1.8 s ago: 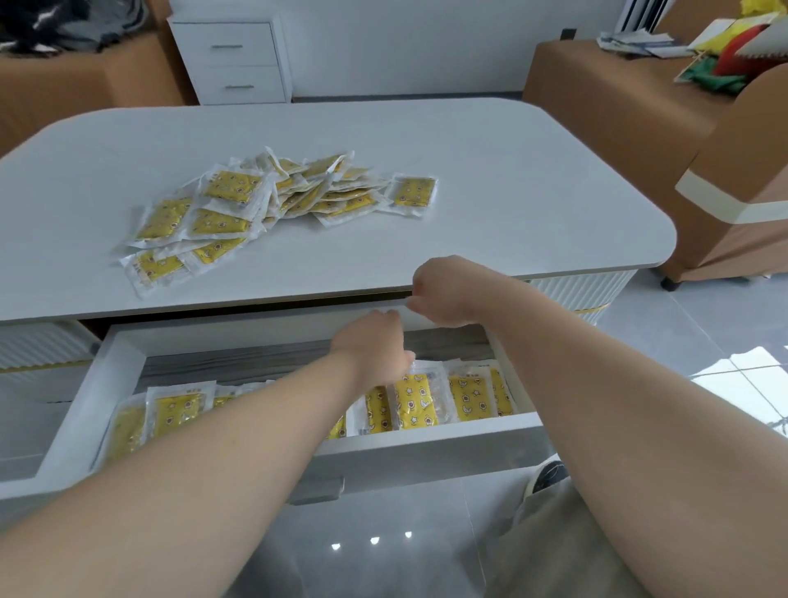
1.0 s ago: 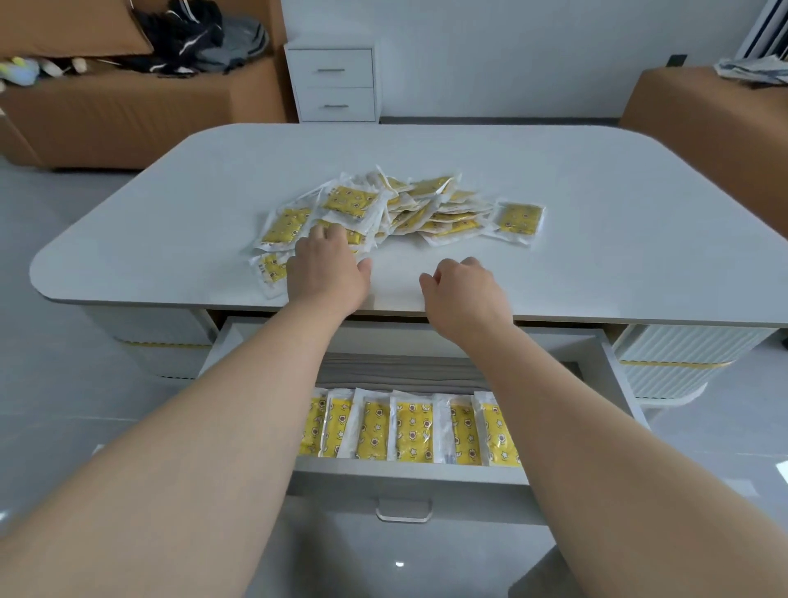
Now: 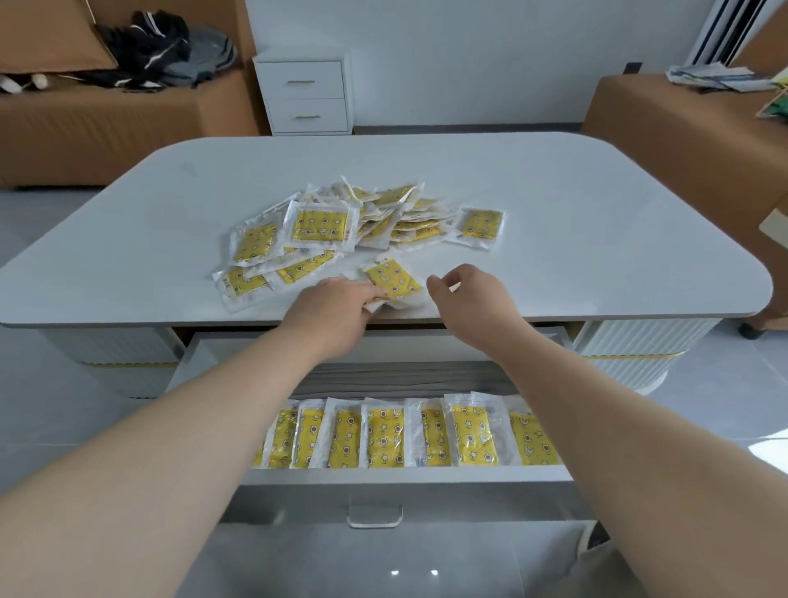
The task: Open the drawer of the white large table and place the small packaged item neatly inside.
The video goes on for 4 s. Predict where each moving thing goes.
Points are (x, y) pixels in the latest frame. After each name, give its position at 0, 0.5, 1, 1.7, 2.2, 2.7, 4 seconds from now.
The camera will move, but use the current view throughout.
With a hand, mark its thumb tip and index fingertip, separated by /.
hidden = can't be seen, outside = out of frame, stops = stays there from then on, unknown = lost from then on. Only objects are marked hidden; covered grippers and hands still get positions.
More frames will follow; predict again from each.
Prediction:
yellow sachet in clear wrapper: (392, 277) (430, 315) (443, 315) (479, 390) (438, 432) (442, 430) (445, 430)
yellow sachet in clear wrapper: hidden (408, 337) (423, 371) (391, 401) (372, 406) (396, 430) (392, 440)
left hand: (369, 302)/(390, 289) (410, 340)/(426, 334) (416, 334)/(410, 337) (380, 392)/(382, 361) (366, 413)/(363, 394) (390, 436)/(383, 416) (323, 264)/(286, 229)
right hand: (433, 274)/(444, 286) (431, 319)/(458, 304) (448, 329)/(451, 326) (481, 402)/(481, 383) (439, 449)/(464, 444) (454, 419)/(471, 434) (415, 306)/(424, 308)

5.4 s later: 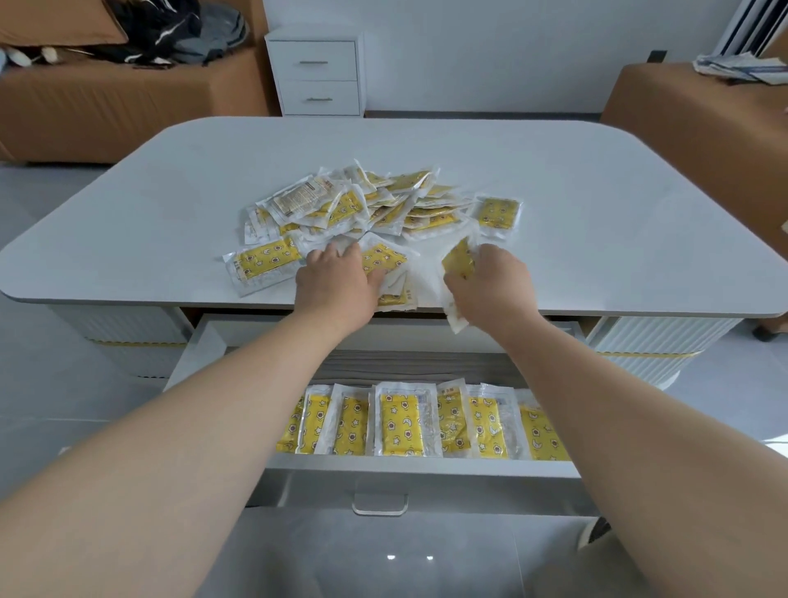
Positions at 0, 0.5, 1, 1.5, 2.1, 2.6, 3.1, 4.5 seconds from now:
yellow sachet in clear wrapper: (461, 265) (452, 246) (392, 387) (363, 423) stops
yellow sachet in clear wrapper: (382, 259) (383, 234) (315, 291) (292, 395) (309, 420) stops
yellow sachet in clear wrapper: hidden hidden (359, 270) (359, 270) (359, 270) (359, 270) (358, 266) (252, 377)
yellow sachet in clear wrapper: (394, 296) (394, 296) (394, 296) (394, 296) (394, 296) (365, 300) (380, 283) (330, 346)
left hand: (380, 266)/(354, 247) (363, 251)/(366, 204) (325, 292)/(306, 276) (285, 403)/(283, 390) (313, 424)/(271, 402) (304, 305)/(316, 265) (342, 316)/(343, 260) (241, 376)/(247, 357)
right hand: (456, 275)/(470, 276) (456, 254)/(457, 254) (400, 399)/(402, 387) (366, 430)/(398, 434) (386, 346)/(408, 366) (388, 317)/(383, 273) (395, 276)/(412, 270) (324, 339)/(333, 292)

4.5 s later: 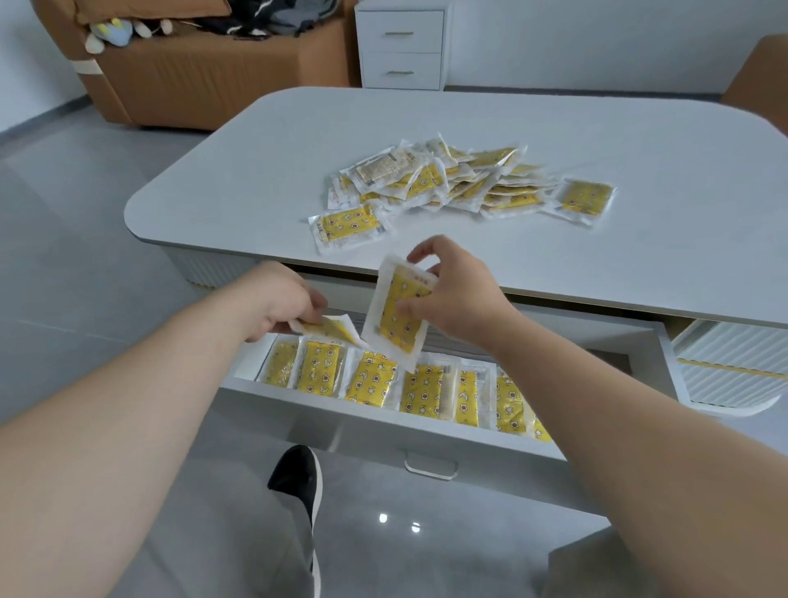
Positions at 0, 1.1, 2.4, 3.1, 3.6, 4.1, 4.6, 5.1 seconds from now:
yellow sachet in clear wrapper: (330, 329) (330, 370) (296, 361) hidden hidden hidden hidden hidden
yellow sachet in clear wrapper: (401, 311) (407, 349) (338, 375) stops
yellow sachet in clear wrapper: (348, 223) (348, 223) (348, 223) (365, 223) (446, 278) (437, 272) (345, 340) (323, 352)
yellow sachet in clear wrapper: (585, 197) (585, 197) (585, 197) (585, 197) (547, 239) (552, 255) (439, 259) (397, 343)
left hand: (317, 328)/(323, 312) (350, 347)/(339, 315) (331, 303)/(319, 307) (403, 239)/(373, 231) (443, 269)/(445, 262) (448, 271)/(435, 229) (357, 329)/(362, 305) (335, 339)/(343, 318)
right hand: (398, 304)/(410, 259) (422, 337)/(412, 310) (403, 298)/(403, 301) (535, 228)/(571, 211) (530, 245)/(557, 236) (538, 267)/(566, 231) (437, 272)/(462, 210) (393, 331)/(401, 305)

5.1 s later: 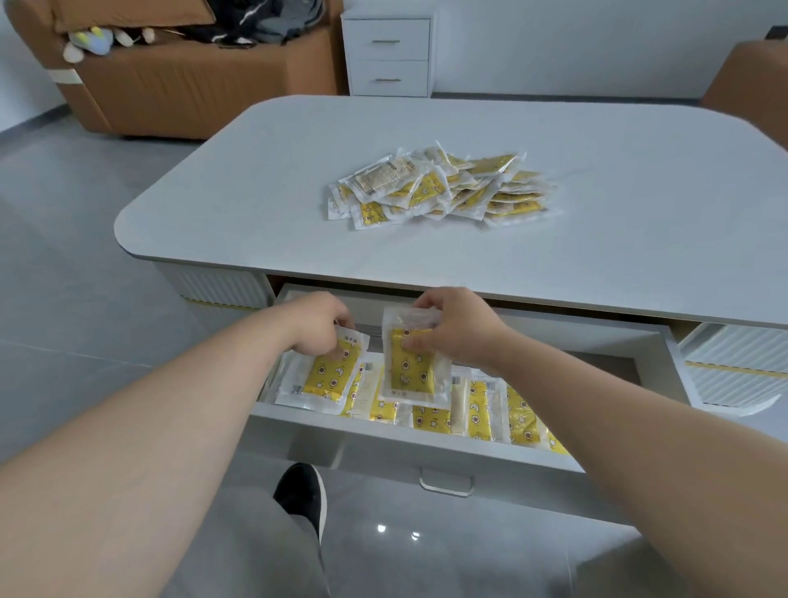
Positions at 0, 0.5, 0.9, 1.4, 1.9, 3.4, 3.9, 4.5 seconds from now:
yellow sachet in clear wrapper: (331, 367) (317, 359) (359, 366) (426, 399) stops
yellow sachet in clear wrapper: (414, 359) (382, 395) stops
yellow sachet in clear wrapper: (382, 176) (382, 176) (382, 176) (382, 176) (382, 176) (493, 236) (494, 222) (489, 232)
yellow sachet in clear wrapper: hidden hidden hidden hidden hidden (519, 268) (532, 257) (521, 260)
pile of yellow sachets: (437, 189) (437, 189) (437, 189) (437, 189) (437, 189) (533, 247) (548, 240) (547, 245)
left hand: (344, 354)/(350, 331) (330, 339)/(347, 325) (369, 351)/(380, 335) (437, 385)/(432, 364) (441, 357)/(416, 341) (537, 245)/(495, 214) (521, 220)/(479, 223) (497, 255)/(481, 235)
right hand: (405, 344)/(411, 316) (377, 383)/(386, 354) (420, 339)/(422, 335) (493, 335)/(489, 328) (472, 308)/(466, 302) (553, 241)/(573, 214) (583, 257)/(592, 222) (543, 262)/(538, 257)

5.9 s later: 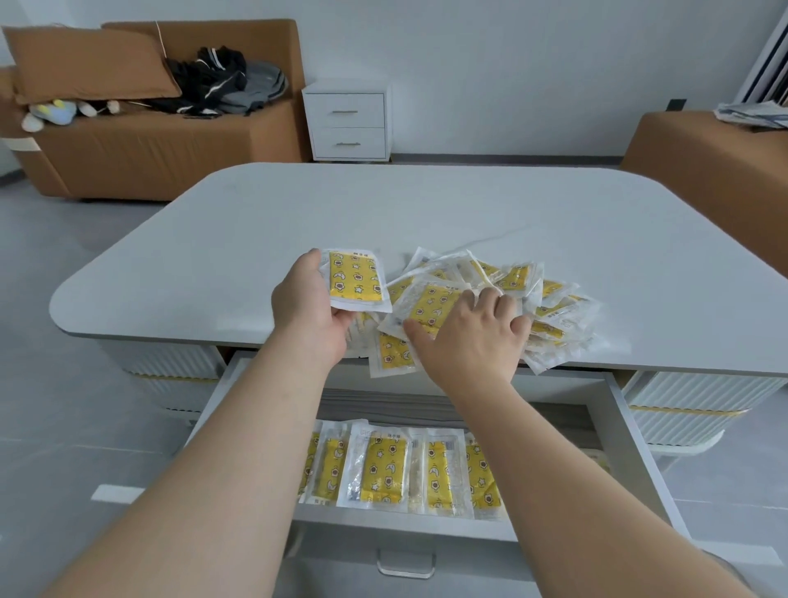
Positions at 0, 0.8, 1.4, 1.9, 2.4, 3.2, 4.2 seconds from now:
yellow sachet in clear wrapper: (355, 277) (376, 292) (453, 411) (442, 467) (442, 474) (431, 471) (431, 471)
yellow sachet in clear wrapper: (432, 308) (475, 282) (565, 315) (549, 434) (503, 459) (483, 481) (483, 481)
left hand: (326, 257)/(336, 260) (377, 290)/(373, 275) (449, 416)/(443, 387) (442, 465)/(415, 423) (432, 452)/(410, 439) (401, 352)/(393, 361) (410, 302)/(391, 299)
right hand: (409, 316)/(469, 309) (496, 315)/(486, 276) (544, 356)/(547, 322) (538, 438)/(540, 425) (504, 460)/(513, 444) (449, 415)/(484, 435) (472, 338)/(494, 323)

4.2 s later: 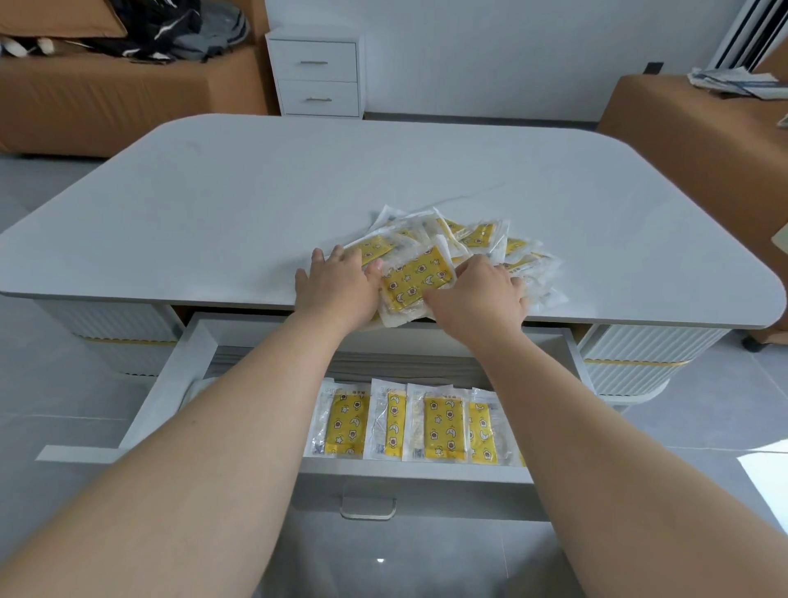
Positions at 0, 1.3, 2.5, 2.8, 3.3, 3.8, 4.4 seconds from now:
yellow sachet in clear wrapper: (416, 279) (468, 307) (475, 429) stops
yellow sachet in clear wrapper: (372, 252) (389, 249) (416, 312) (428, 316) (498, 372) (514, 432) (517, 435)
yellow sachet in clear wrapper: (369, 307) (369, 307) (369, 307) (369, 307) (369, 307) (369, 307) (404, 300)
left hand: (373, 257)/(356, 257) (385, 245)/(381, 241) (418, 305)/(413, 283) (433, 308)/(424, 291) (483, 347)/(458, 321) (448, 327)/(437, 313) (387, 290)/(392, 282)
right hand: (434, 293)/(456, 278) (481, 308)/(479, 282) (479, 419)/(503, 393) (486, 417)/(517, 412) (507, 380)/(507, 373) (528, 432)/(544, 437) (481, 364)/(497, 384)

